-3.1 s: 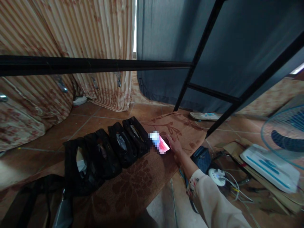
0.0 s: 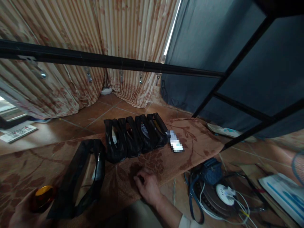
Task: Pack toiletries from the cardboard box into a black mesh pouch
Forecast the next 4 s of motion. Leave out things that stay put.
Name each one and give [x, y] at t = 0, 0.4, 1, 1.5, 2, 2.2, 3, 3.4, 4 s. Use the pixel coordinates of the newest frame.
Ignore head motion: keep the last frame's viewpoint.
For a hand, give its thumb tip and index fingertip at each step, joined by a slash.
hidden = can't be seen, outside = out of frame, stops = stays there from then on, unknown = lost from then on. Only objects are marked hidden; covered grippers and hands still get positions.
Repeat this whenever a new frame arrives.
red jar with gold lid: hidden hidden [46, 199] [45, 201] [42, 203] [43, 201] [43, 200] [33, 214] [18, 225]
black mesh pouch: [82, 179] [82, 179] [81, 181] [87, 173] [87, 174] stops
right hand: [136, 177]/[136, 180] [140, 176]/[142, 177] [89, 208]/[102, 185] [103, 193]/[102, 191] [105, 195]/[102, 193] [104, 196]/[103, 193] [104, 196]/[103, 194] stops

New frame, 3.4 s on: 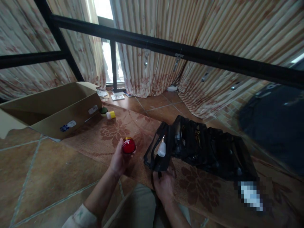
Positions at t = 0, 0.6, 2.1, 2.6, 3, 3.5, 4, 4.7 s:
red jar with gold lid: [128, 146] [131, 148] [133, 154] [134, 155] [135, 154] hidden hidden [162, 135]
left hand: [123, 139]/[132, 143] [127, 149]/[132, 144] [134, 162]/[135, 146] [135, 162]/[135, 146] [138, 160]/[138, 146] [161, 145]/[168, 135] [162, 139]/[163, 137] [154, 139]/[152, 127]

